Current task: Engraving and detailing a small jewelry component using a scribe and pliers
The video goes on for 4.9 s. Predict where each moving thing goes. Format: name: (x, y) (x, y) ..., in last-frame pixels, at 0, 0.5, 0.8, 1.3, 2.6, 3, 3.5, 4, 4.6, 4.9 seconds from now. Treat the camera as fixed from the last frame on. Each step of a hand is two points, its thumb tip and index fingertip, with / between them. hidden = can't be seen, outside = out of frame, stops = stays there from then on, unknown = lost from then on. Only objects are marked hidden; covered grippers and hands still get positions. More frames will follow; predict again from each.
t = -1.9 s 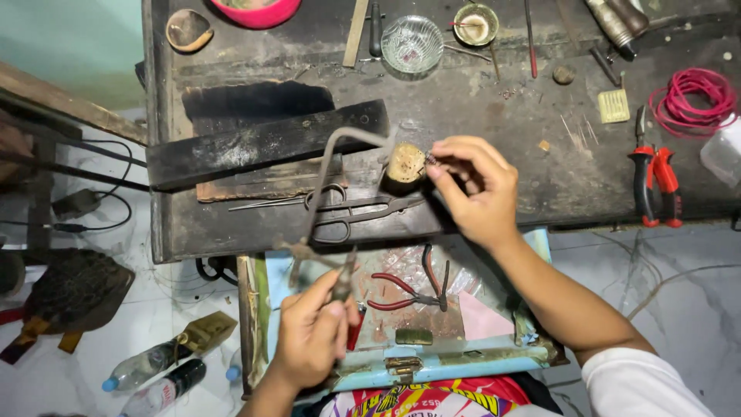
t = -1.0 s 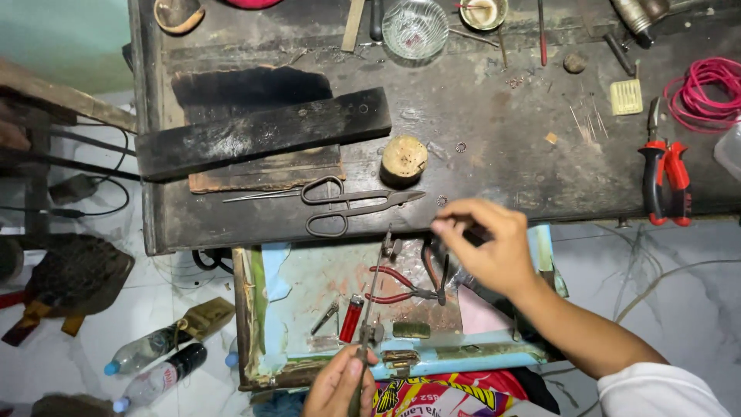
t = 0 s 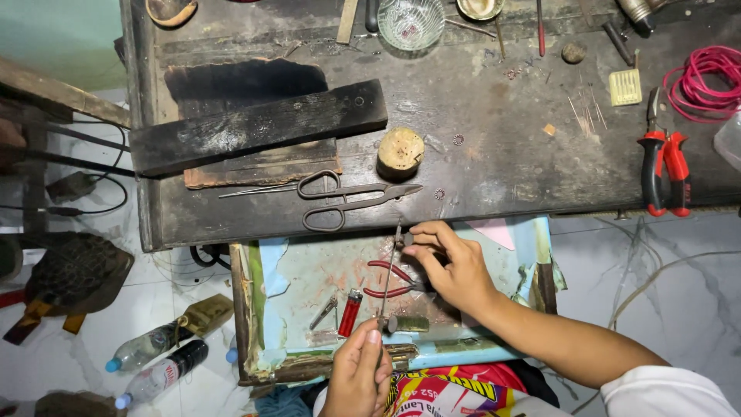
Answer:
jeweler's saw: (383, 307) (388, 305) (378, 307) (338, 272) (381, 184) (377, 189) (373, 198) (381, 183) (372, 200) (365, 213)
left hand: (375, 334)/(384, 319) (377, 332)/(387, 316) (370, 343)/(375, 342) (370, 300)/(360, 272) (397, 240)/(397, 216) (394, 246)/(394, 220) (393, 255)/(393, 228) (396, 240)/(396, 216) (390, 253)/(390, 228) (387, 263)/(388, 236)
right hand: (411, 249)/(414, 235) (408, 233)/(417, 263) (422, 227)/(421, 247) (437, 161)/(436, 152) (420, 158)/(426, 158) stops

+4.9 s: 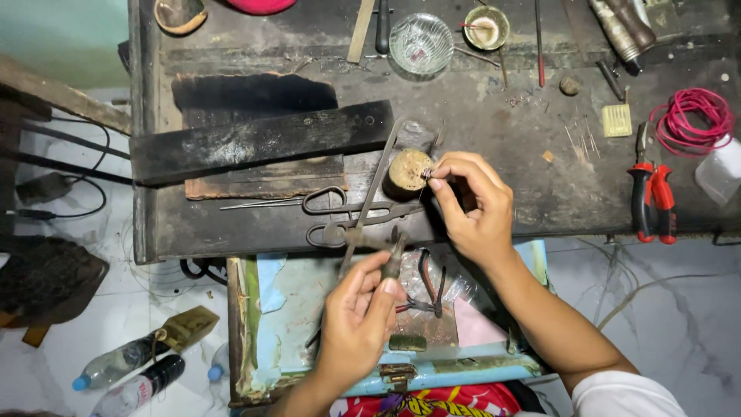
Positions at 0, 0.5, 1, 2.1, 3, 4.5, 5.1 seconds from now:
jeweler's saw: (373, 229) (391, 196) (376, 229) (374, 229) (389, 200) (442, 220) (440, 220)
left hand: (395, 280)/(395, 253) (404, 257)/(403, 230) (398, 279)/(397, 251) (395, 280)/(395, 253) (403, 258)/(404, 231) (405, 261)/(407, 223) (411, 262)/(409, 227)

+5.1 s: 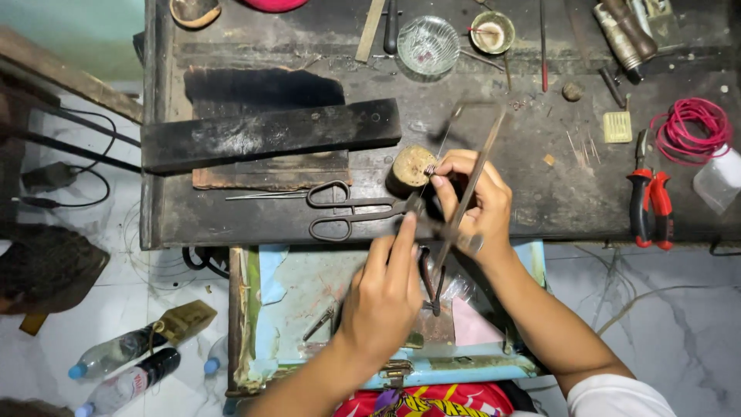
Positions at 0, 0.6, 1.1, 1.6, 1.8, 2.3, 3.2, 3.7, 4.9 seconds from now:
jeweler's saw: (442, 217) (437, 242) (443, 222) (444, 215) (440, 235) (445, 209) (435, 223) (313, 289) (337, 299)
small metal jewelry piece: (430, 170) (429, 173) (430, 172) (429, 174) (429, 172) (429, 172) (430, 171) (476, 180) (417, 216)
left hand: (412, 257)/(411, 223) (403, 274)/(404, 237) (413, 259)/(411, 224) (413, 250)/(411, 215) (410, 270)/(407, 231) (414, 248)/(411, 211) (395, 277)/(393, 238) (306, 336)/(312, 319) (345, 235)/(346, 212)
right hand: (437, 176)/(439, 172) (436, 177)/(440, 174) (437, 177)/(440, 173) (437, 176)/(439, 174) (436, 176)/(439, 174) (437, 176)/(439, 174) (438, 176)/(441, 175) (475, 195)/(517, 181) (422, 221)/(419, 214)

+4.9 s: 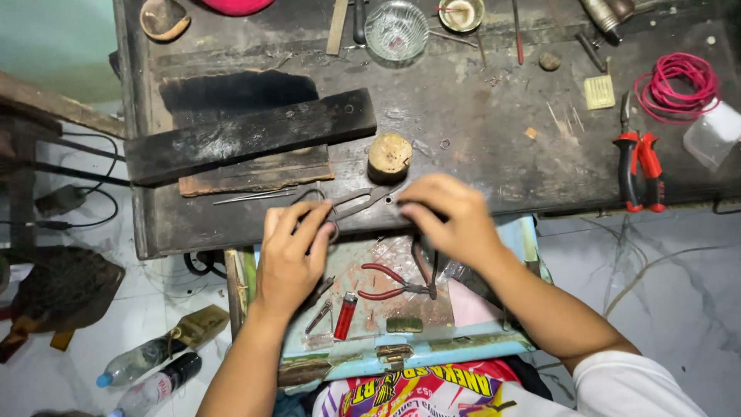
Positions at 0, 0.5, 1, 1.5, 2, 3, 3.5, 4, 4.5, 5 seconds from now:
small metal jewelry piece: (397, 202) (402, 214) (406, 228) (411, 240) hidden hidden hidden hidden hidden (500, 89)
dark metal shears: (345, 206) (339, 215) (272, 243) (297, 275) (428, 249) (523, 30) stops
left hand: (330, 226)/(329, 204) (314, 238)/(305, 221) (252, 287)/(237, 275) (268, 308)/(263, 297) (389, 286)/(389, 278) (334, 236)/(336, 230) (258, 221)/(258, 212) (287, 227)/(280, 215) (352, 276)/(352, 280) (346, 341)/(348, 344)
right hand: (403, 205)/(399, 199) (392, 250)/(393, 241) (369, 266)/(368, 256) (417, 245)/(415, 233) (420, 263)/(410, 247) (507, 20)/(555, 5) unknown

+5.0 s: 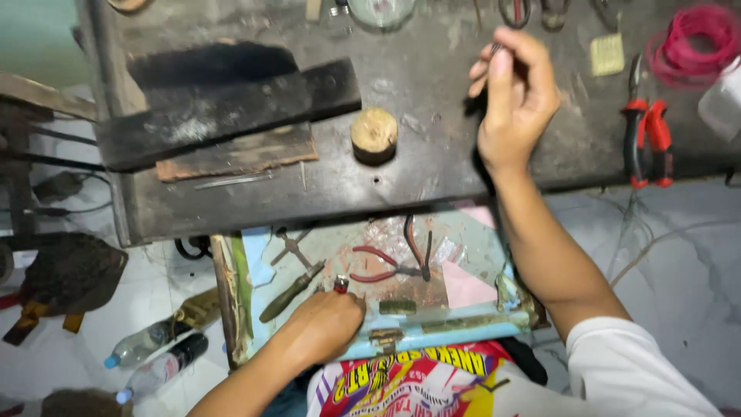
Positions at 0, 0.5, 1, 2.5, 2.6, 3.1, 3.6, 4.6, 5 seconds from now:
small metal jewelry piece: (497, 49) (356, 69) (368, 102) (360, 103) stops
thin red-handled scribe: hidden (327, 138) (296, 94) (299, 75) (299, 73) (305, 70) (306, 67) (298, 90) (299, 93)
left hand: (342, 321)/(345, 325) (324, 126)/(335, 103) (329, 92)/(337, 79) (318, 83)/(340, 91) (319, 82)/(341, 91) (328, 82)/(347, 92) (331, 80)/(349, 94) (324, 90)/(344, 104) (324, 91)/(345, 105)
right hand: (503, 55)/(506, 31) (360, 76)/(357, 51) (376, 104)/(366, 83) (369, 102)/(364, 86) (371, 102)/(367, 93) (369, 103)/(370, 98) stops

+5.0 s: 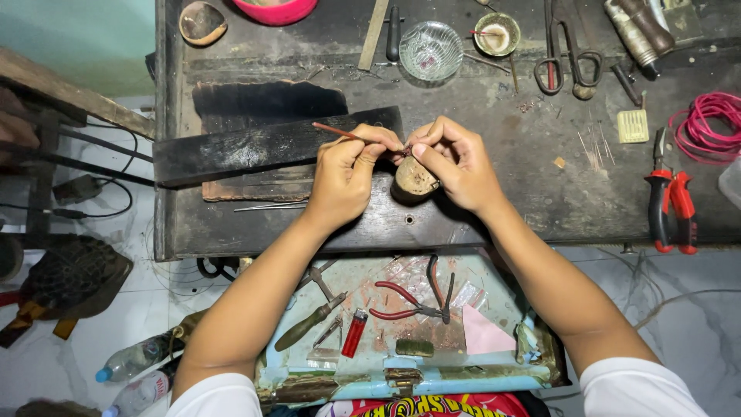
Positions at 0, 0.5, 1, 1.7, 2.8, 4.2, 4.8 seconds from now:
thin red-handled scribe: (358, 137) (356, 130) (359, 124) (364, 110) (358, 134) (354, 125) (360, 118)
left hand: (381, 138)/(397, 151) (378, 138)/(396, 147) (381, 134)/(396, 142) (385, 126)/(398, 131) (385, 138)/(398, 152) (373, 132)/(390, 137) (385, 131)/(400, 138)

